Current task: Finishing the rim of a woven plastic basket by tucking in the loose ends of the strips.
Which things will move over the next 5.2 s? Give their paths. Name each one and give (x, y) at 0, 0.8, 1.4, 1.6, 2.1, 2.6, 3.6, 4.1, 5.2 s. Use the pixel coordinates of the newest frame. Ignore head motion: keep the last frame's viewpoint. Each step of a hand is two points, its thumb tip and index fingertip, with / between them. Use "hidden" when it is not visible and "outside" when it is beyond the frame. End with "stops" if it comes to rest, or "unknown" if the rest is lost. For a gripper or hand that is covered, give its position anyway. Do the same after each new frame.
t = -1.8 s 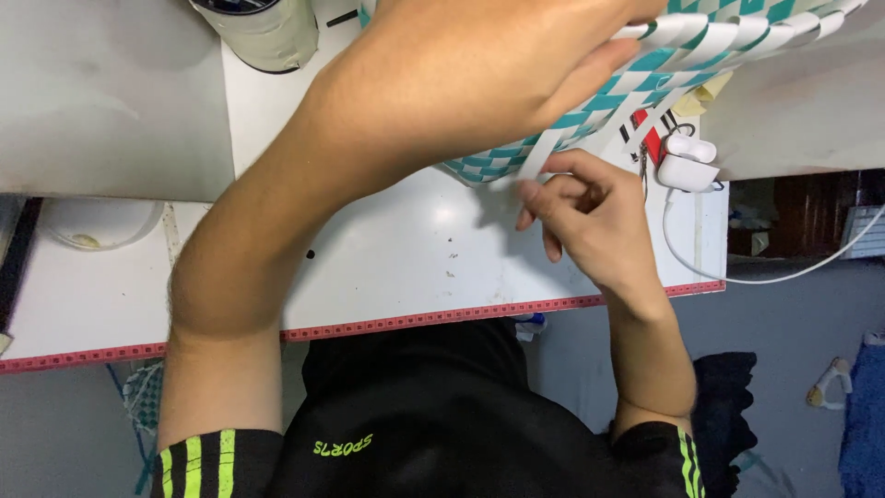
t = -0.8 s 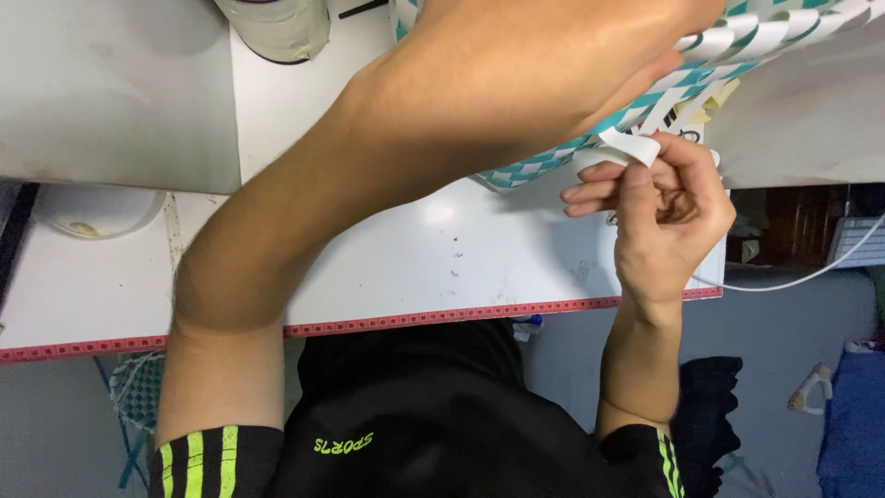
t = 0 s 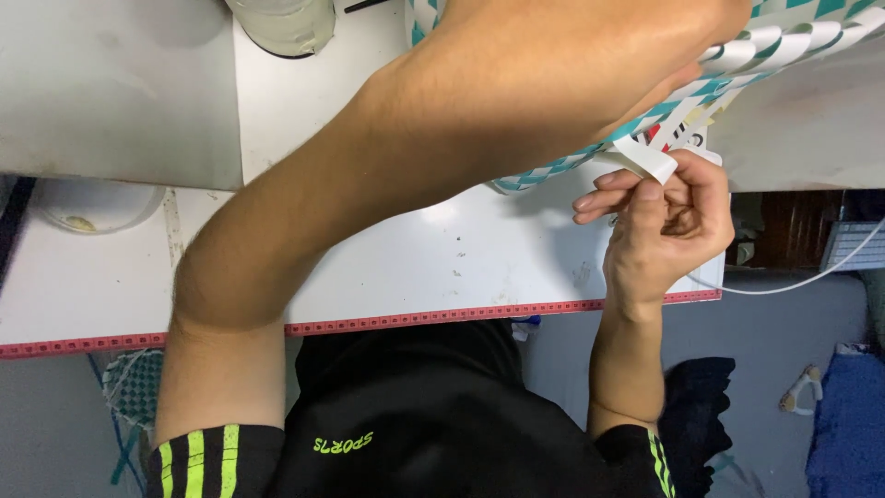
teal and white woven basket: (671, 94) (672, 98) (670, 94) (668, 94) (666, 95) (656, 88) (679, 71) (692, 70) (691, 80)
white plastic strip: (644, 158) (640, 150) (629, 145) (622, 144) (602, 141) (591, 149) (592, 153) (593, 159) (563, 171)
left hand: (628, 38)/(648, 53) (644, 44)/(677, 59) (624, 70)/(642, 64) (623, 60)/(648, 55) (633, 65)/(621, 46) (650, 30)/(633, 50) (593, 66)/(645, 60) (648, 47)/(631, 32) (597, 56)/(627, 55)
right hand: (654, 176)/(658, 163) (637, 171)/(653, 153) (635, 152)/(639, 152) (639, 152)/(643, 153) (626, 145)/(624, 157) (588, 161)/(584, 147) (566, 168)/(582, 158) (572, 153)/(578, 156) (571, 175)/(562, 174)

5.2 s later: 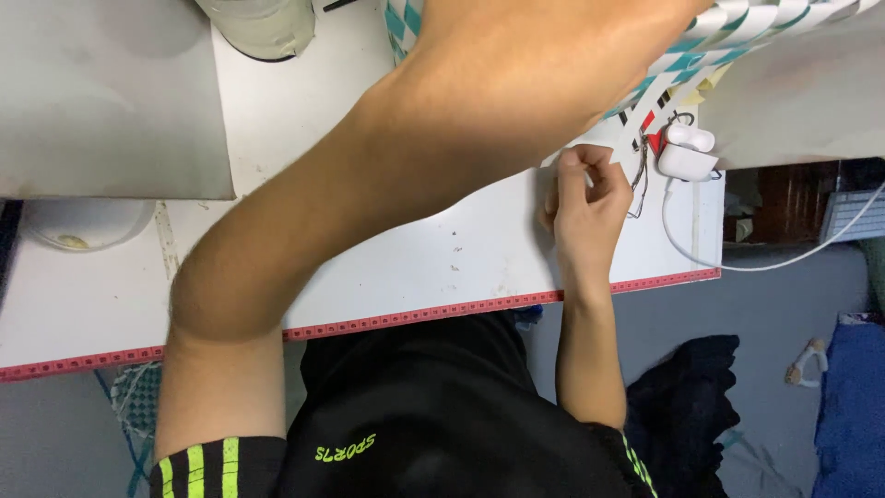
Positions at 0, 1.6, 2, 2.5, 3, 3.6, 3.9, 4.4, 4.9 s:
teal and white woven basket: (678, 58) (687, 63) (702, 48) (702, 40) (720, 36) (735, 34) (733, 34) (742, 35) (710, 45)
white plastic strip: (556, 158) (569, 152) (585, 154) (588, 141) hidden hidden hidden hidden hidden
left hand: (582, 39)/(612, 36) (637, 24)/(621, 37) (619, 40)/(615, 64) (575, 98)/(559, 105) (548, 79)/(573, 83) (542, 92)/(598, 44) (555, 84)/(680, 38) (550, 60)/(638, 21) (446, 43)/(475, 17)
right hand: (564, 161)/(555, 161) (561, 174)/(575, 174) (580, 162)/(608, 168) (575, 149)/(600, 172) (570, 146)/(595, 162) (561, 167)/(600, 173) (567, 151)/(578, 157) (567, 130)/(583, 149) (543, 154)/(545, 168)

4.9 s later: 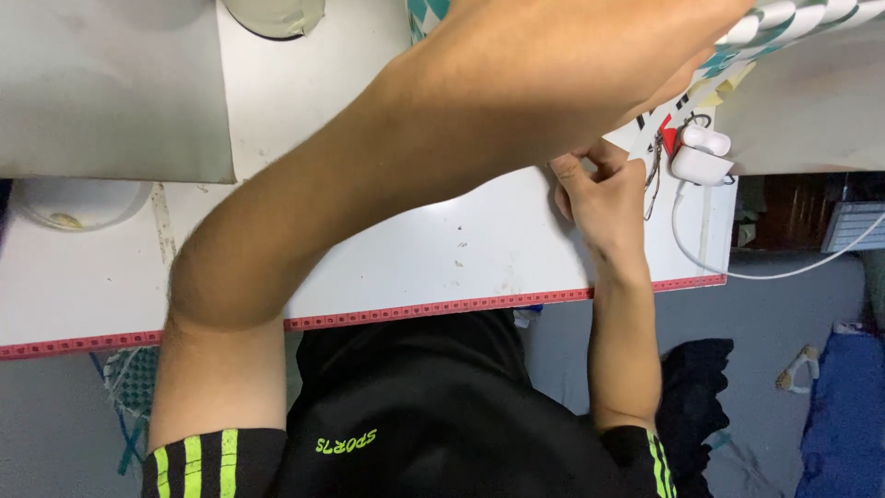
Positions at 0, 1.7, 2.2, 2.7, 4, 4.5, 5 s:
teal and white woven basket: (733, 41) (732, 83) (713, 75) (689, 67) (715, 64) (668, 90) (620, 82)
left hand: (457, 27)/(489, 1) (713, 60)/(709, 53) (705, 27)/(673, 38) (678, 7)/(646, 14) (637, 62)/(615, 72) (578, 61)/(592, 69) outside
right hand: (554, 148)/(555, 162) (539, 129)/(542, 146) (540, 134)/(560, 168) (536, 164)/(566, 179) (708, 95)/(727, 52) (796, 33)/(757, 38) (635, 69)/(621, 40)

